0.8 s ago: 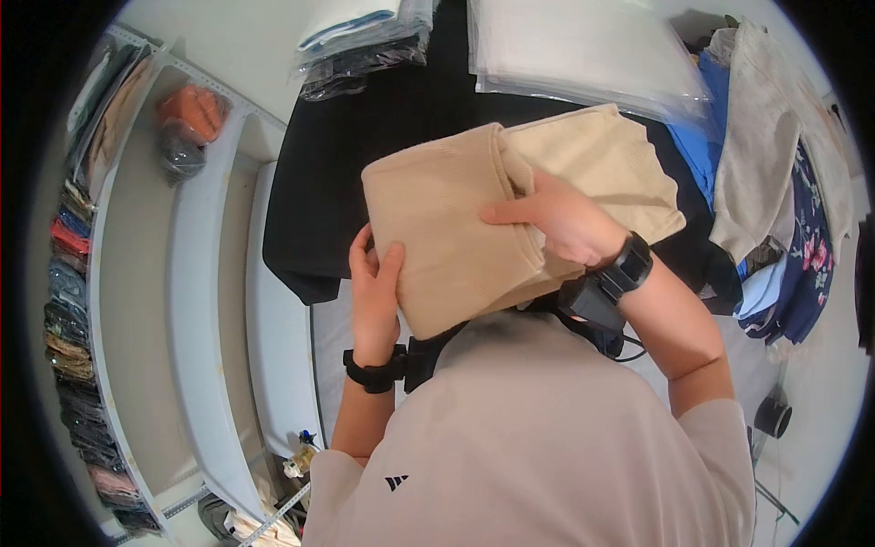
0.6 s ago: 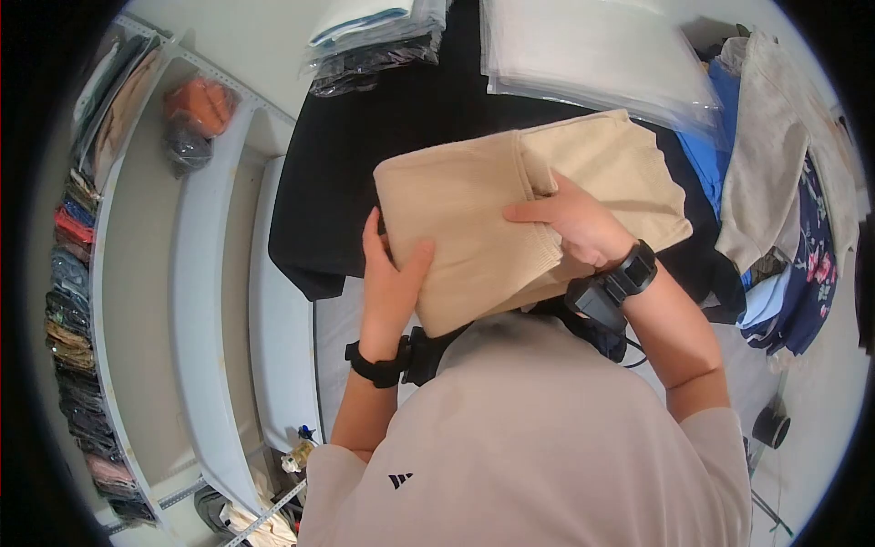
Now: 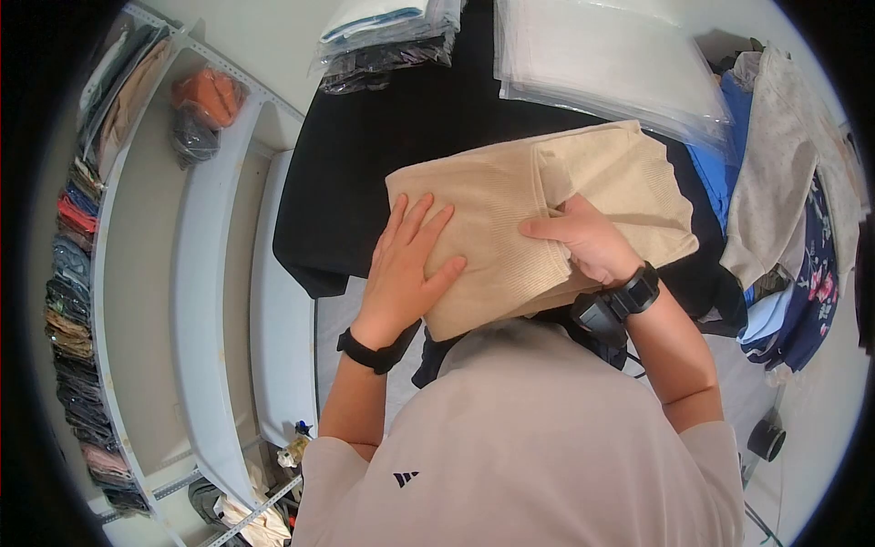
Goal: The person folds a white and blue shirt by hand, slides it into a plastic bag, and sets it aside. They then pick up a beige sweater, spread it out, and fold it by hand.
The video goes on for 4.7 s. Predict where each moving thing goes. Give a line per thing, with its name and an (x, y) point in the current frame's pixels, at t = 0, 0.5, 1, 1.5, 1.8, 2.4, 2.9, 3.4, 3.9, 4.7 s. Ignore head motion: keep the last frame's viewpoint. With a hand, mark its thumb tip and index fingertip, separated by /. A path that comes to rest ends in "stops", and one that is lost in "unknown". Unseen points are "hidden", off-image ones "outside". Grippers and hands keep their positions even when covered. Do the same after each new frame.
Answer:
beige knit sweater: (526, 219) (534, 218) (624, 201) (660, 189) (658, 187) (655, 196) (630, 192) (639, 190) (627, 204) (619, 202)
left hand: (458, 263)/(446, 212) (399, 260)/(411, 256) (618, 157)/(613, 151) (673, 248)/(684, 198) (672, 242)/(677, 187) (643, 245)/(663, 193) (569, 137)/(568, 126) (651, 195)/(644, 167) (561, 232)/(610, 235) (605, 290)/(643, 267)
right hand: (526, 227)/(512, 183) (533, 254)/(520, 208) (589, 231)/(572, 194) (659, 210)/(638, 184) (677, 219)/(647, 200) (676, 221)/(673, 184) (662, 232)/(661, 188) (671, 232)/(677, 187) (666, 272)/(660, 233) (699, 254)/(707, 213)

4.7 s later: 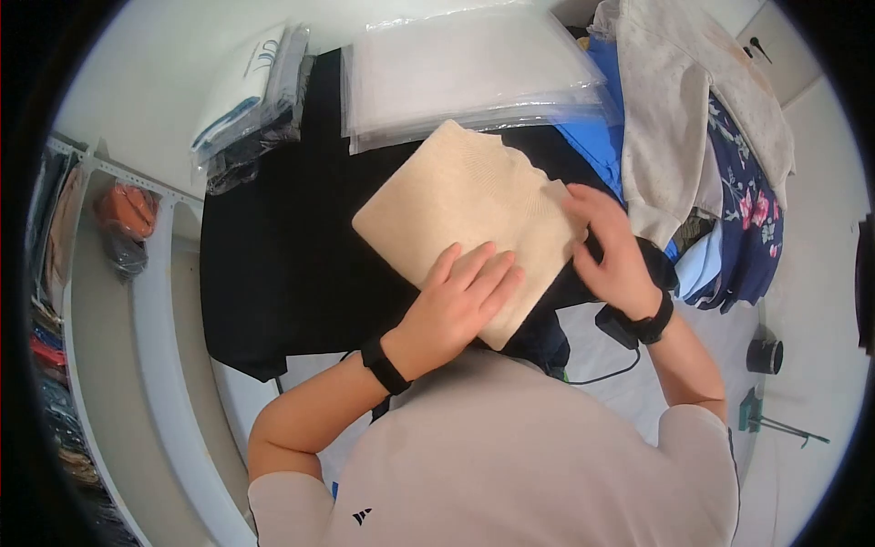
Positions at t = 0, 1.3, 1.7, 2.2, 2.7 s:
beige knit sweater: (472, 223) (412, 227) (384, 228) (425, 272) (609, 222)
left hand: (489, 312)/(519, 278) (385, 274)/(396, 231) (385, 267)/(352, 222) (410, 322)/(375, 203) (389, 117)/(385, 100)
right hand: (581, 241)/(571, 198) (430, 230)/(413, 218) (455, 280)/(423, 227) (459, 325)/(433, 278) (632, 247)/(603, 220)

